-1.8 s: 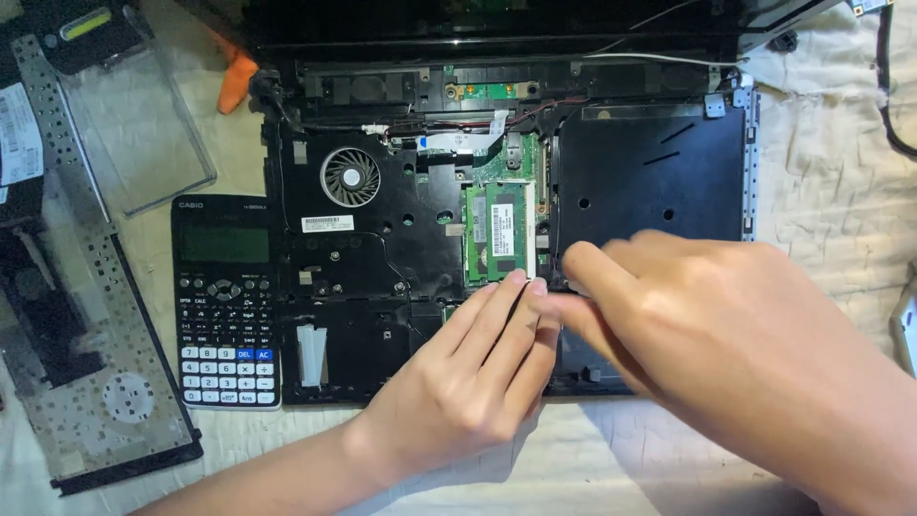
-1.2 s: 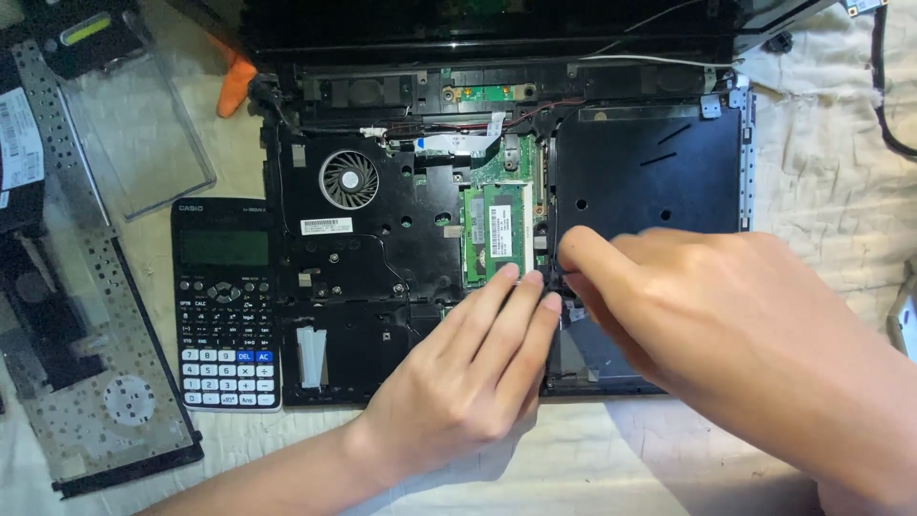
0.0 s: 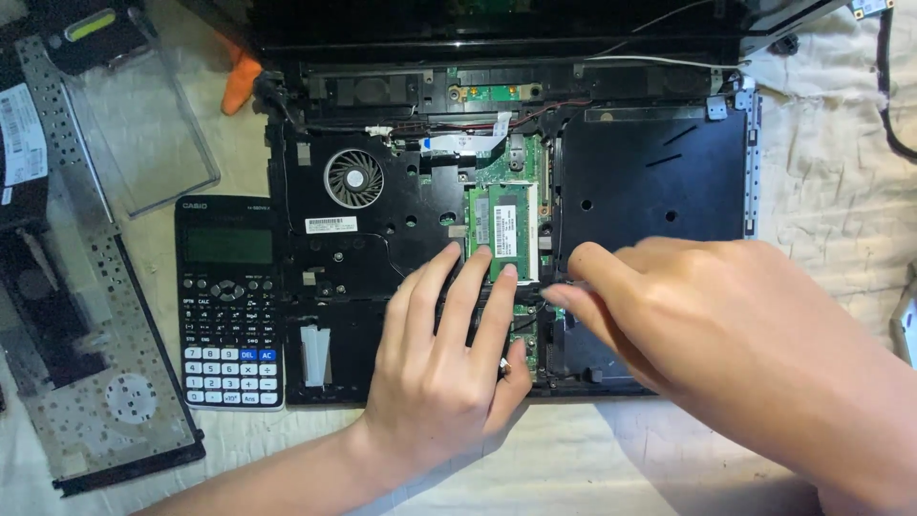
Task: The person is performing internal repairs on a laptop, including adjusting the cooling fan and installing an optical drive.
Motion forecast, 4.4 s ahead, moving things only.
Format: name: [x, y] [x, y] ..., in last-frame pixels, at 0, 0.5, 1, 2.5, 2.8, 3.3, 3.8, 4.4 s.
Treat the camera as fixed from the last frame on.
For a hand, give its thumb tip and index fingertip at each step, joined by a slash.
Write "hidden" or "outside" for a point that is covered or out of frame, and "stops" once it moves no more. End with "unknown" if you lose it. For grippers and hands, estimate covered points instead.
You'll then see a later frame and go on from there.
left hand: [512, 338]/[508, 273] [481, 270]/[484, 217] [403, 262]/[441, 188] [305, 208]/[288, 188] [302, 207]/[288, 189] [260, 225]/[283, 190] [282, 210]/[280, 187] [297, 210]/[290, 186]
right hand: [566, 305]/[633, 313] [564, 295]/[587, 267] [594, 298]/[571, 271] [296, 248]/[337, 246] [298, 248]/[343, 253] [284, 246]/[227, 209] [269, 290]/[255, 237] [271, 243]/[303, 231]

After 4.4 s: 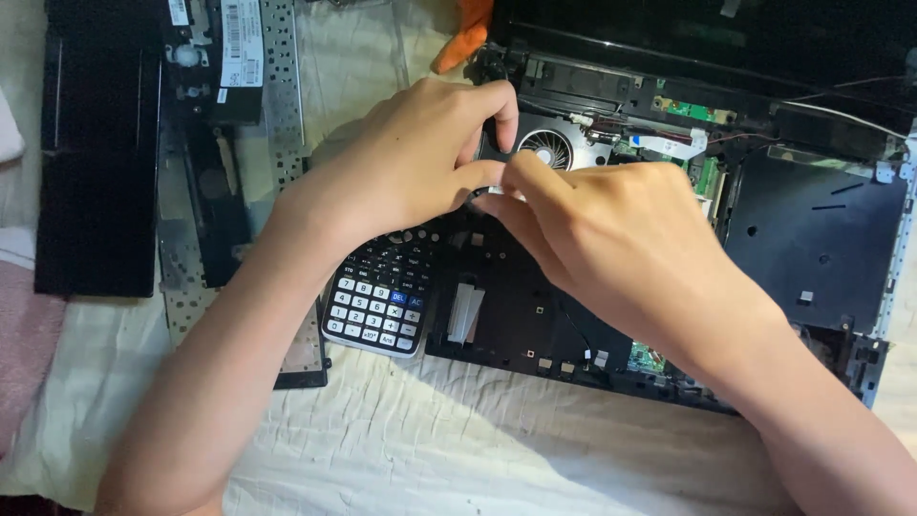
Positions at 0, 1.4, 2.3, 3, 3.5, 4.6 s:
left hand: [491, 177]/[495, 153] [501, 177]/[494, 153] stops
right hand: [496, 198]/[534, 193] [483, 240]/[548, 206] [549, 239]/[544, 228] [587, 266]/[634, 289] [562, 257]/[608, 275] [561, 305]/[565, 250]

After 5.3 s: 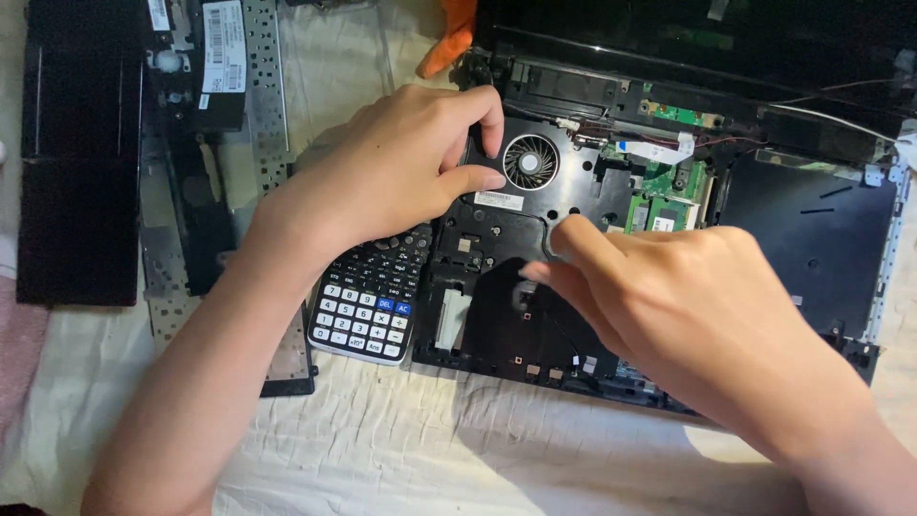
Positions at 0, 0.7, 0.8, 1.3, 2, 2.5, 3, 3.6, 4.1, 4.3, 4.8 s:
small silver screwdriver: hidden hidden [567, 263] [546, 251] [514, 231] [502, 233] [515, 234] [517, 245] [519, 254] hidden hidden
right hand: [546, 269]/[600, 276] [559, 309]/[565, 267] [551, 282]/[600, 276] [525, 249]/[517, 219] [527, 243]/[518, 217] [519, 236]/[485, 206] [495, 246]/[526, 237] [515, 237]/[493, 216] [522, 266]/[498, 241] [516, 267]/[496, 244] [515, 269]/[496, 249]

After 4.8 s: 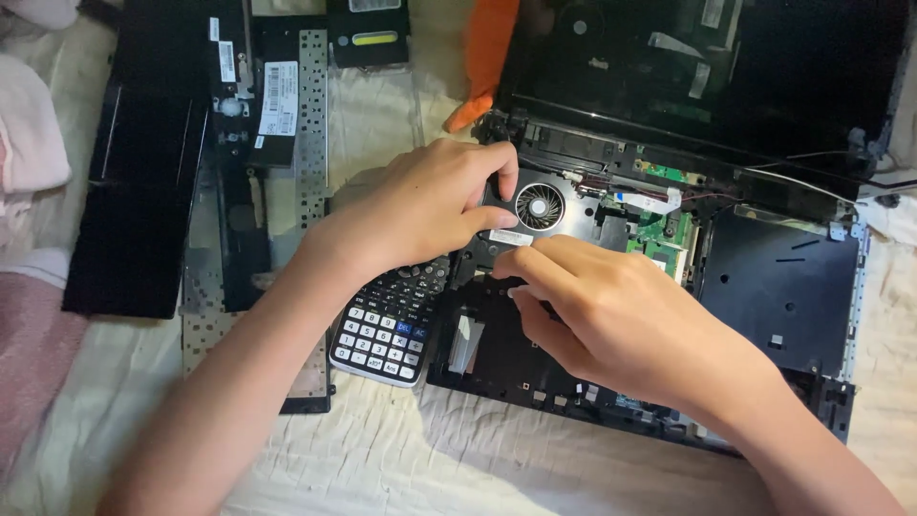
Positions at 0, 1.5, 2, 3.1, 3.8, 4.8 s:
right hand: [525, 298]/[508, 280] [498, 285]/[450, 254] [476, 269]/[490, 245] [505, 295]/[466, 275] [490, 281]/[510, 282] [528, 305]/[499, 278]

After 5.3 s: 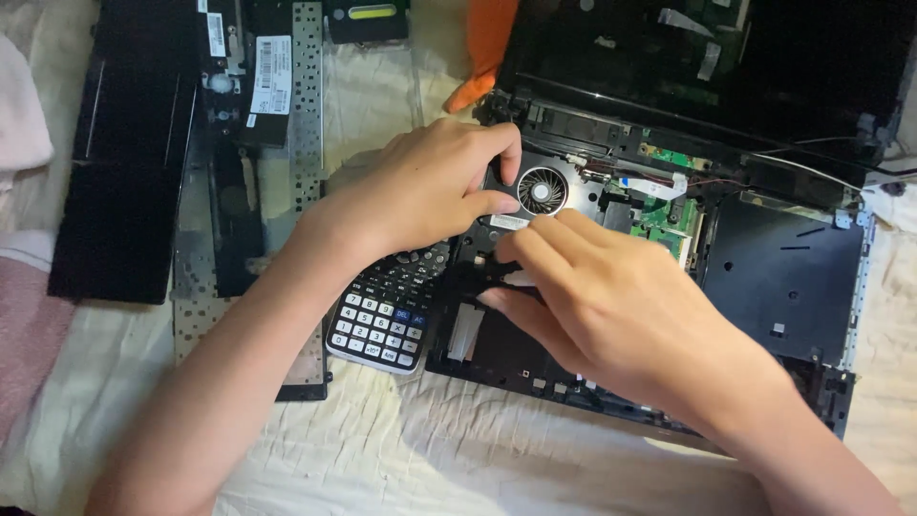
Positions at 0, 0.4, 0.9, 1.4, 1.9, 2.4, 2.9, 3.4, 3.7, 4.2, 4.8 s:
small silver screwdriver: [519, 278] [520, 277] [529, 276] [539, 274] [550, 273] hidden hidden hidden hidden hidden [583, 303]
left hand: [512, 207]/[499, 185] [512, 207]/[497, 187] [511, 206]/[498, 186] [511, 206]/[498, 186] [514, 206]/[499, 186] [517, 206]/[505, 186] [518, 209]/[506, 188] [514, 268]/[528, 249] [560, 305]/[571, 293] [576, 299]/[553, 300] [589, 334]/[600, 302]
right hand: [493, 294]/[514, 270] [513, 290]/[510, 262] [504, 277]/[510, 260] [518, 285]/[511, 277] [563, 286]/[544, 266] [585, 301]/[626, 313] [582, 309]/[616, 319] [555, 301]/[586, 311] [553, 294]/[593, 280] [583, 350]/[577, 310] [567, 333]/[624, 329]

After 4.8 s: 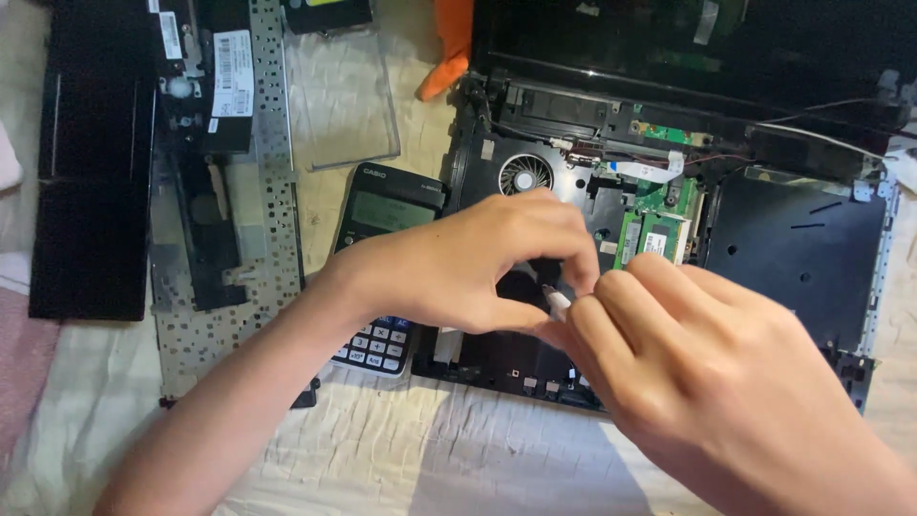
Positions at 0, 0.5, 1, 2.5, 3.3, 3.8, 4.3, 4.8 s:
small silver screwdriver: [557, 301] [583, 311] [557, 290] [564, 307] [553, 279] [544, 277] [535, 275] [509, 278]
left hand: [567, 333]/[577, 299] [571, 299]/[551, 306] [540, 289]/[602, 302] [554, 299]/[564, 305] [554, 314]/[567, 294] [534, 306]/[577, 299] [574, 329]/[560, 315] [507, 307]/[509, 305]
right hand: [540, 334]/[602, 328] [531, 314]/[630, 335] [584, 300]/[607, 332] [520, 317]/[597, 311] [513, 291]/[602, 310] [591, 309]/[585, 339] [568, 315]/[575, 310] [501, 286]/[501, 290]

